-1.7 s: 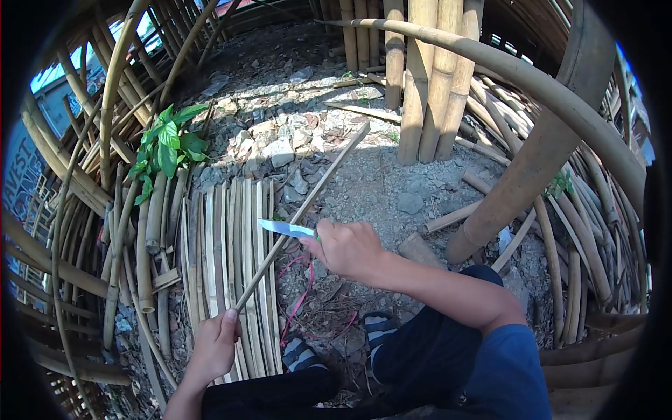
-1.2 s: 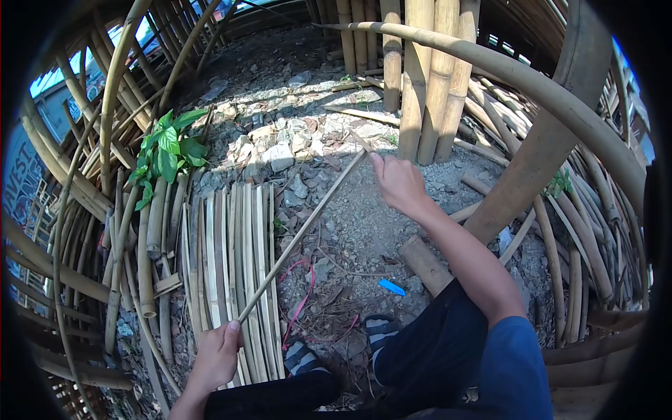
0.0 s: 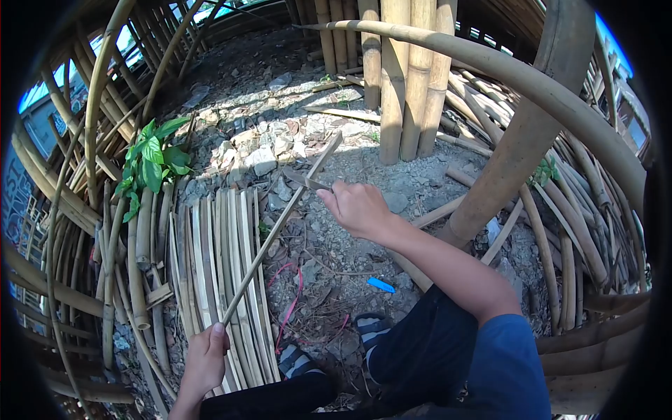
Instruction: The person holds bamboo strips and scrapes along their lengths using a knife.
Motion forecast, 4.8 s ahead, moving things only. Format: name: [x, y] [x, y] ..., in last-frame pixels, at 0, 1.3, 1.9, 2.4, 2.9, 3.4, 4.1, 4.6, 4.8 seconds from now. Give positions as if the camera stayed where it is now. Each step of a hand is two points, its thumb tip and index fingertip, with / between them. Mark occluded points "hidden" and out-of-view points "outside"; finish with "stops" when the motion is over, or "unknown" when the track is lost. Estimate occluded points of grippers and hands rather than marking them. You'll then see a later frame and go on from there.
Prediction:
long bamboo strip: [269, 241] [289, 238] [293, 233] [276, 234] [277, 234] [257, 237] [239, 225] [237, 219] [230, 230]
knife with green patterned handle: [318, 187] [387, 134] [406, 126] [402, 128] [400, 133] [325, 183] [321, 199] [448, 208] [432, 239]
left hand: [217, 323]/[224, 349] [218, 323]/[228, 352] [218, 324]/[230, 354] [213, 321]/[227, 351] [212, 319]/[228, 349] [219, 314]/[228, 335] [211, 305]/[220, 324] [209, 298]/[217, 318] [209, 293]/[216, 314]
right hand: [323, 192]/[342, 199] [367, 138]/[369, 143] [391, 128]/[388, 140] [387, 136]/[374, 139] [376, 140]/[373, 149] [331, 174]/[323, 198] [321, 180]/[315, 190] [445, 202]/[447, 204] [434, 234]/[439, 237]

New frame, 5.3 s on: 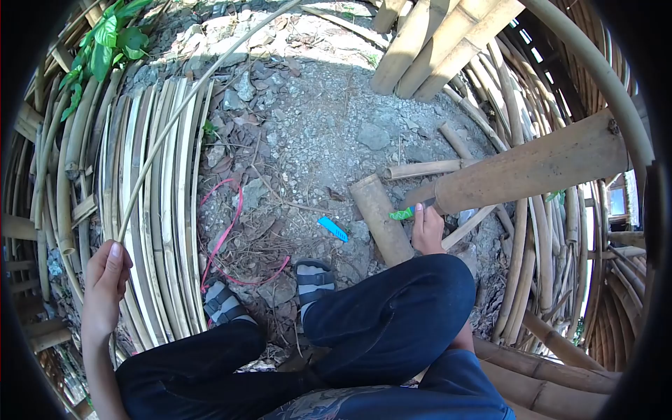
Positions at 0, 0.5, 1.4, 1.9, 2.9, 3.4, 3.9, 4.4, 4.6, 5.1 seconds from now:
long bamboo strip: [154, 147] [151, 152] [151, 154] [149, 162] [147, 161] [170, 151] [129, 191] [172, 220] [215, 218] [191, 194]
knife with green patterned handle: [415, 209] [446, 194] [420, 199] [438, 200] [443, 201] [447, 202] [443, 285] [378, 136] [428, 124] [403, 112]
left hand: [115, 239]/[126, 268] [116, 240]/[125, 267] [117, 238]/[126, 268] [117, 245]/[125, 273] [114, 248]/[124, 275] [154, 253]/[140, 273] [125, 269]/[129, 293] [138, 281]/[148, 279] [126, 255]/[172, 285] [146, 261]/[159, 285]
right hand: [418, 206]/[419, 213] [450, 194]/[446, 206] [429, 196]/[428, 212] [447, 202]/[440, 217] [401, 206]/[407, 218] [476, 184]/[471, 218] [528, 225]/[374, 163] [335, 46]/[343, 113] [394, 34]/[401, 88] [431, 72]/[362, 92]

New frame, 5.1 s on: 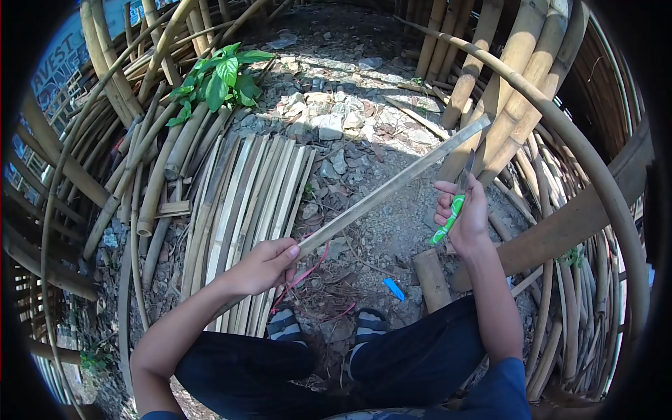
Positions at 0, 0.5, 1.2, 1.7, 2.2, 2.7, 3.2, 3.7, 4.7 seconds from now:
long bamboo strip: [346, 217] [345, 209] [359, 212] [357, 209] [339, 207] [346, 198] [342, 203] [352, 205] [359, 198]
knife with green patterned handle: [459, 196] [415, 206] [335, 257] [346, 247] [388, 207] [439, 177] [397, 220] [379, 217] [468, 159]
left hand: [298, 248]/[296, 267] [295, 242]/[295, 258] [306, 245]/[307, 261] [305, 239]/[308, 256] [291, 235]/[291, 256] [275, 245]/[273, 269] [271, 248]/[268, 271] [271, 254]/[265, 278] [261, 263]/[254, 286]
right hand: [474, 174]/[440, 184] [419, 196]/[399, 211] [326, 263]/[345, 262] [335, 252]/[357, 247] [381, 211]/[394, 220] [433, 175]/[441, 194] [392, 222]/[398, 228] [371, 220]/[388, 225] [461, 158]/[462, 174]

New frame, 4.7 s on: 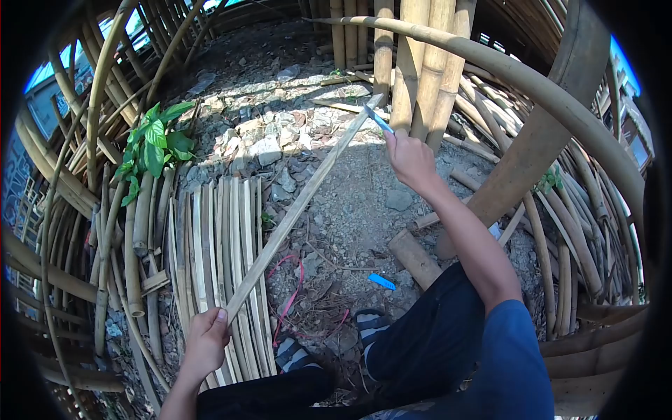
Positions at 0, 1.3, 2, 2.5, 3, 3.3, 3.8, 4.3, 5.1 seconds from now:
long bamboo strip: [290, 218] [308, 219] [280, 254] [298, 218] [306, 215] [290, 226] [286, 223] [285, 244] [282, 219]
knife with green patterned handle: [392, 132] [396, 137] [399, 140] [401, 141] [444, 135] [438, 127] [384, 153] [388, 158] [392, 155]
left hand: [223, 311]/[226, 334] [227, 317]/[228, 340] [220, 314]/[221, 332] [210, 321]/[210, 342] [205, 332]/[200, 341] [200, 312]/[201, 337] [201, 312]/[203, 336] [208, 316]/[209, 342] [197, 313]/[203, 339]
right hand: [383, 135]/[392, 150] [391, 141]/[400, 148] [434, 146]/[424, 168] [399, 144]/[403, 150] [447, 135]/[446, 150] [440, 128]/[434, 144] [383, 154]/[397, 159] [387, 158]/[400, 163] [429, 177]/[437, 182]

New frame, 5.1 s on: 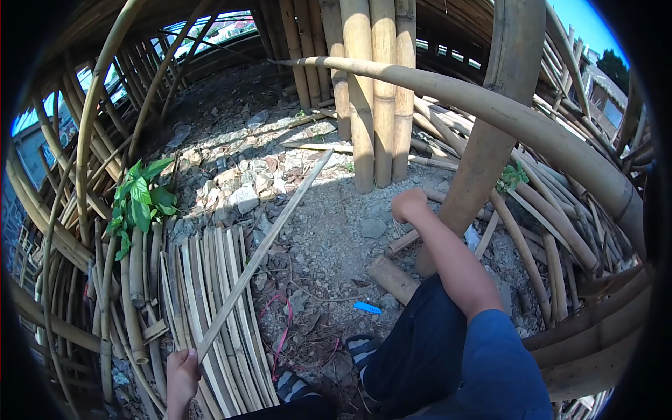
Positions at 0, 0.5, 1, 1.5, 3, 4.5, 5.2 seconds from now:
long bamboo strip: [255, 262] [253, 265] [267, 274] [252, 265] [240, 276] [257, 290] [244, 291]
knife with green patterned handle: [342, 192] [342, 190] [367, 162] [370, 230] [300, 223] [273, 295] [286, 267]
left hand: [192, 349]/[200, 372] [192, 349]/[199, 371] [196, 356]/[201, 378] [195, 352]/[199, 374] [220, 332]/[223, 345] [223, 335]/[227, 345] [217, 336]/[217, 342]
right hand: [387, 204]/[397, 207] [345, 189]/[357, 189] [362, 165]/[373, 174] [370, 232]/[386, 227] [283, 229]/[294, 239] [268, 303]/[283, 299] [282, 274]/[299, 276]

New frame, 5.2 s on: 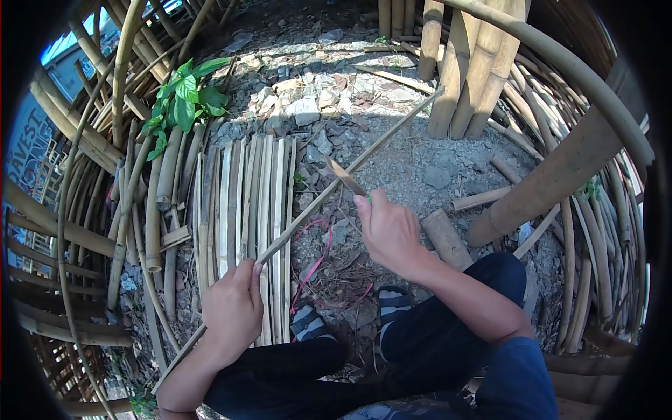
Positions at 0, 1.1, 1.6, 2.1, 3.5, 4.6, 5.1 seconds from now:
long bamboo strip: [304, 214] [308, 206] [303, 212] [305, 213] [304, 201] [309, 188] [301, 192]
knife with green patterned handle: [363, 195] [373, 180] [348, 206] [357, 200] [383, 169] [390, 149] [372, 154]
left hand: [256, 268]/[253, 274] [251, 267]/[248, 280] [248, 273]/[246, 286] [252, 271]/[250, 277] [229, 280]/[228, 271] stops
right hand: [357, 204]/[374, 211] [369, 184]/[386, 191] [342, 213]/[361, 216] [353, 205]/[370, 209] [383, 168]/[396, 178] [384, 159]/[398, 165] [373, 161]/[389, 170]

